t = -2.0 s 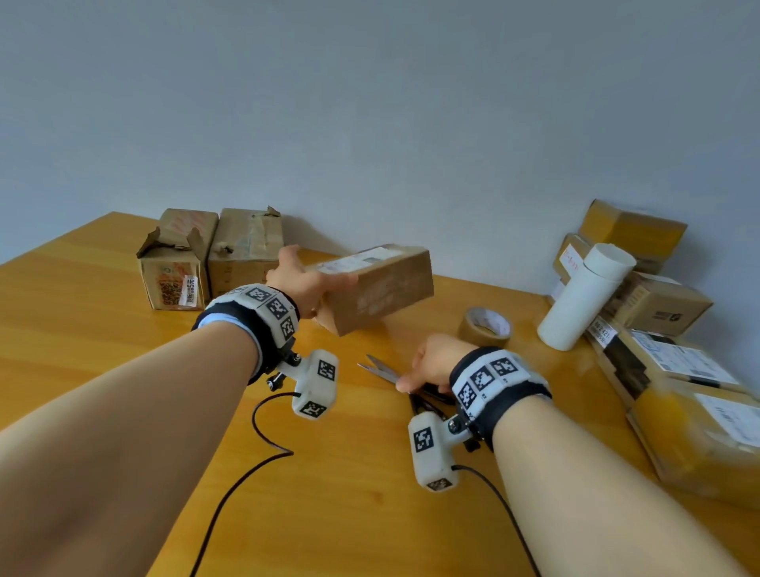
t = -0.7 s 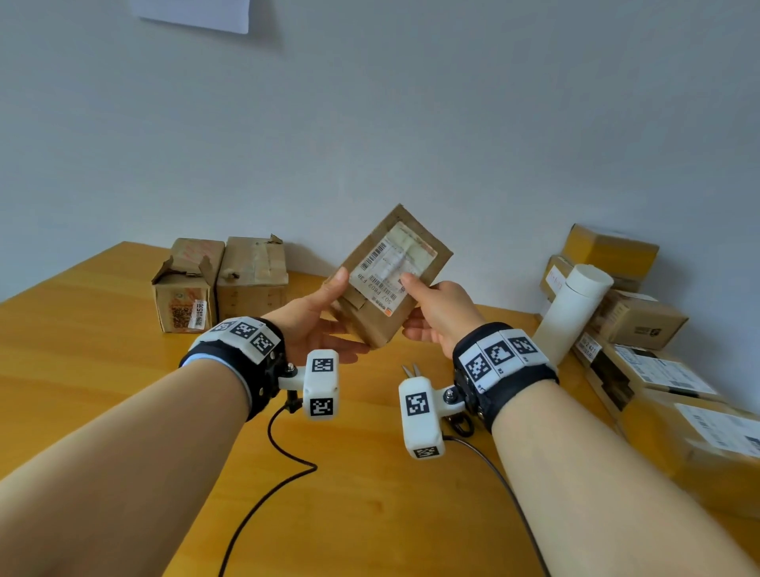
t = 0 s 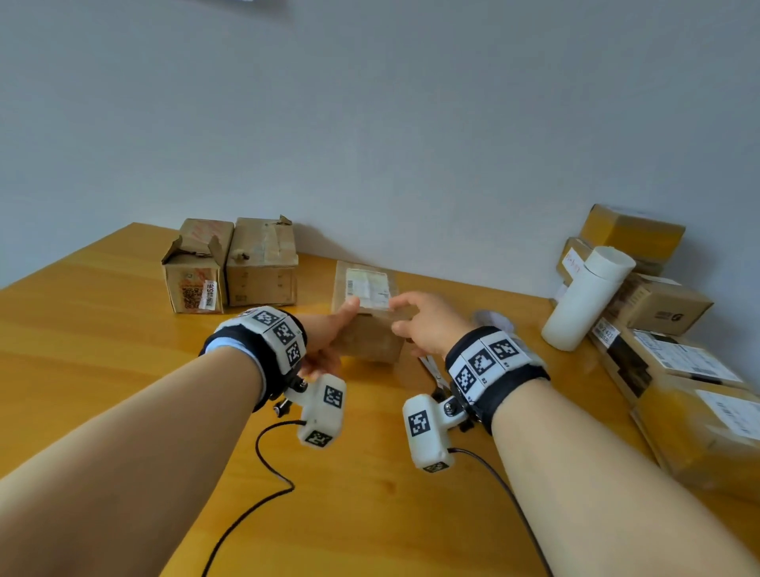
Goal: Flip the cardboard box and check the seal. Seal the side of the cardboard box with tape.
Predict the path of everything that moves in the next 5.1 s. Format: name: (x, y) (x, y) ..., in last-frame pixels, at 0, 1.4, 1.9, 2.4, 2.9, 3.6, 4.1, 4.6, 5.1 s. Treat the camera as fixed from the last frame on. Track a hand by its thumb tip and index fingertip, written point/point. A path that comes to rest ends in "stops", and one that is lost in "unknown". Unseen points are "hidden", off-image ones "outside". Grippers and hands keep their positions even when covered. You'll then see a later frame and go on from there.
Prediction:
yellowish clear packing tape roll: hidden hidden (508, 388) (503, 388) (433, 320) (434, 328) (449, 344) (431, 377) (417, 372)
left hand: (364, 293)/(338, 361) (372, 320)/(367, 311) (371, 317)/(378, 320) (338, 337)/(382, 323) (351, 317)/(368, 285) (382, 302)/(408, 284) (399, 283)/(399, 251) (386, 297)/(396, 247) (380, 312)/(382, 287)
right hand: (394, 324)/(387, 298) (392, 332)/(395, 318) (511, 350)/(516, 346) (512, 383)/(519, 376) (432, 310)/(442, 303) (445, 324)/(434, 326) (413, 297)/(419, 291) (400, 332)/(409, 334) (386, 328)/(391, 330)

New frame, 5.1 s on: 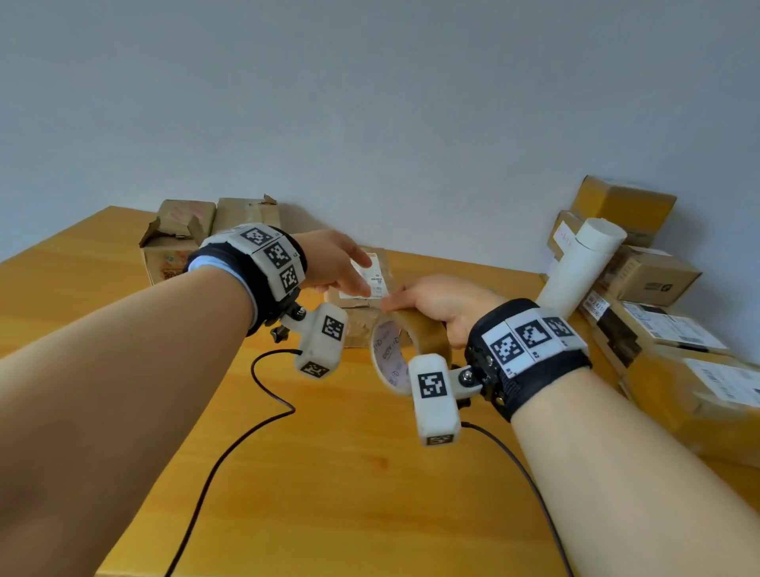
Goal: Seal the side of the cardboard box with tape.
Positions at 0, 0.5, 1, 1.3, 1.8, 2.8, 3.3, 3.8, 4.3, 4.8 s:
yellowish clear packing tape roll: (408, 350) (400, 370) (396, 364) (377, 369) (370, 358) (367, 362) (367, 363) (365, 361) (363, 364) (358, 361)
left hand: (369, 290)/(371, 265) (357, 309)/(364, 282) (365, 288)/(366, 243) (368, 286)/(375, 237) (368, 285)/(379, 239) (364, 297)/(370, 248) (343, 276)/(355, 268) (342, 306)/(374, 297) (340, 329)/(378, 295) (356, 311)/(382, 292)
right hand: (376, 306)/(381, 309) (373, 328)/(378, 329) (373, 321)/(376, 322) (368, 325)/(371, 330) (370, 317)/(372, 324) (366, 325)/(369, 328) (364, 327)/(368, 328) (363, 325)/(368, 331) (362, 321)/(362, 330) (367, 329)/(363, 330)

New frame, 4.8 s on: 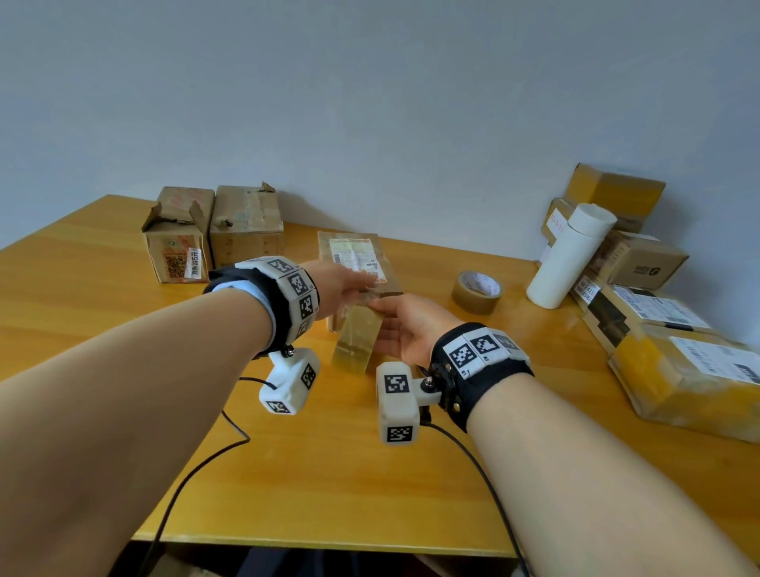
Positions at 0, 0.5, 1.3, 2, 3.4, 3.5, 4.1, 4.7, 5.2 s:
small cardboard box with white shipping labels: (359, 277) (359, 277) (352, 268) (341, 251) (363, 273) (363, 272) (362, 272) (363, 277) (366, 279)
yellowish clear packing tape roll: (357, 340) (362, 343) (387, 342) (390, 255) (379, 181) (380, 181) (388, 190) stops
left hand: (355, 293)/(380, 274) (317, 302)/(377, 269) (358, 336)/(392, 277) (355, 241)/(365, 213) (363, 248)/(367, 214) (362, 245)/(369, 211) (358, 241)/(376, 209) (354, 247)/(381, 217) (356, 248)/(382, 215)
right hand: (366, 308)/(362, 311) (372, 309)/(367, 310) (385, 302)/(379, 306) (374, 211)/(389, 203) (384, 168)/(373, 187) (383, 161)/(373, 185) (417, 213)/(409, 217) (397, 231)/(403, 223) (428, 232)/(409, 217)

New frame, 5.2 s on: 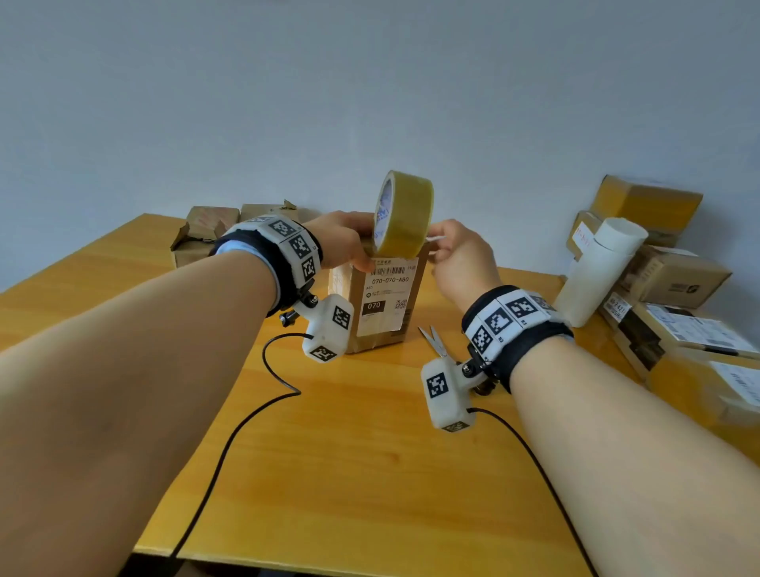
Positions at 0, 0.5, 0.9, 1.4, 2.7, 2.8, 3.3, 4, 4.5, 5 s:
small cardboard box with white shipping labels: (380, 297) (377, 293) (372, 284) (379, 283) (388, 275) (387, 275) (373, 266) (363, 314) (370, 333) (366, 325)
yellowish clear packing tape roll: (403, 214) (402, 213) (422, 278) (415, 336) (383, 344) (384, 341) (405, 306) (392, 288) (385, 284) (430, 332)
left hand: (370, 268)/(397, 234) (376, 257)/(390, 218) (373, 252)/(391, 216) (374, 253)/(395, 217) (415, 248)/(398, 230) (413, 247)/(398, 227) (390, 212)/(383, 208) (351, 254)/(366, 233) (383, 335)/(367, 274) (381, 330)/(369, 272)
right hand: (444, 251)/(425, 234) (406, 167)/(392, 204) (422, 233)/(408, 255) (399, 292)/(404, 304) (382, 291)/(379, 329) (376, 282)/(382, 321) (390, 239)/(386, 277) (372, 238)/(380, 273) (374, 236)/(374, 270) (410, 283)/(413, 308)

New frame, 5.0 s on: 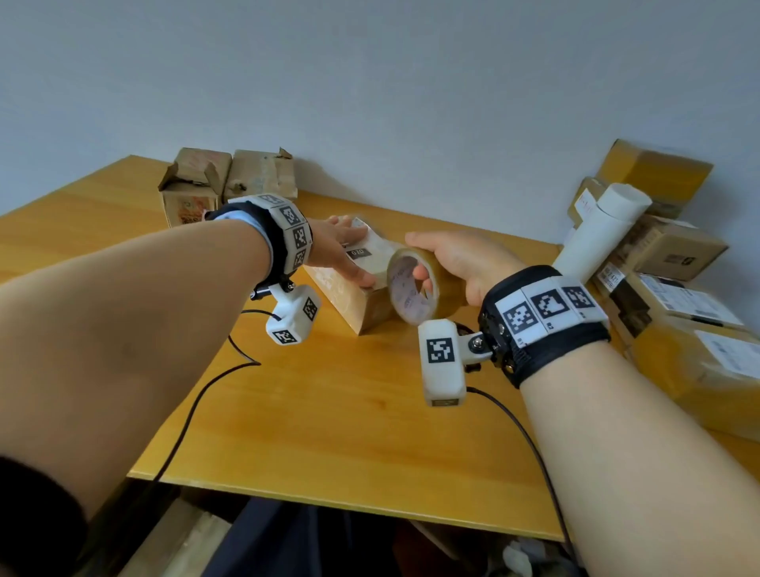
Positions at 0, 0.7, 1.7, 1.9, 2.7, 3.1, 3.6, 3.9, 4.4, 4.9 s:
small cardboard box with white shipping labels: (360, 277) (369, 277) (368, 251) (368, 248) (371, 242) (366, 244) (366, 251) (372, 248) (377, 253) (369, 250)
yellowish clear packing tape roll: (424, 287) (421, 336) (408, 309) (407, 308) (399, 159) (388, 153) (386, 133) (386, 140) (399, 145) (402, 163)
left hand: (374, 282)/(365, 224) (373, 279)/(365, 227) (379, 274)/(393, 241) (382, 268)/(401, 243) (376, 198)/(379, 179) (376, 218)/(367, 171) (368, 224)/(374, 176) (407, 203)/(381, 163) (398, 214)/(381, 175) (368, 231)/(362, 158)
right hand: (406, 235)/(408, 261) (400, 290)/(408, 315) (403, 267)/(403, 282) (399, 257)/(402, 279) (418, 100)/(389, 140) (389, 111)/(380, 128) (398, 96)/(376, 108) (397, 112)/(376, 118) (419, 112)/(395, 120) (407, 106)/(395, 127)

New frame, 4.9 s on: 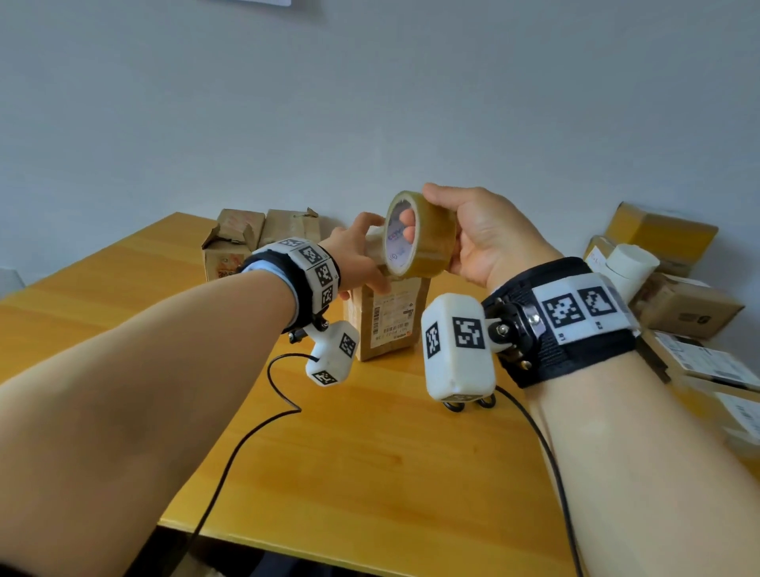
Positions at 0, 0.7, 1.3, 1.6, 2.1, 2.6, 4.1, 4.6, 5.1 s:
small cardboard box with white shipping labels: (387, 307) (390, 299) (397, 293) (397, 304) (396, 342) (397, 347) (409, 357) (410, 352) (408, 346)
yellowish clear packing tape roll: (419, 234) (442, 297) (430, 332) (432, 298) (401, 292) (401, 297) (421, 312) (435, 326) (432, 313)
left hand: (387, 290)/(383, 224) (392, 287)/(391, 238) (393, 287)/(393, 243) (396, 269)/(393, 242) (369, 294)/(371, 287) (377, 324)/(380, 287) (407, 363)/(397, 301) (402, 365)/(405, 305) (392, 352)/(411, 311)
right hand: (424, 189)/(413, 204) (445, 255)/(431, 269) (428, 295)/(420, 307) (434, 260)/(421, 278) (400, 272)/(392, 278) (408, 266)/(397, 283) (428, 278)/(408, 307) (439, 288)/(424, 308) (453, 265)/(432, 302)

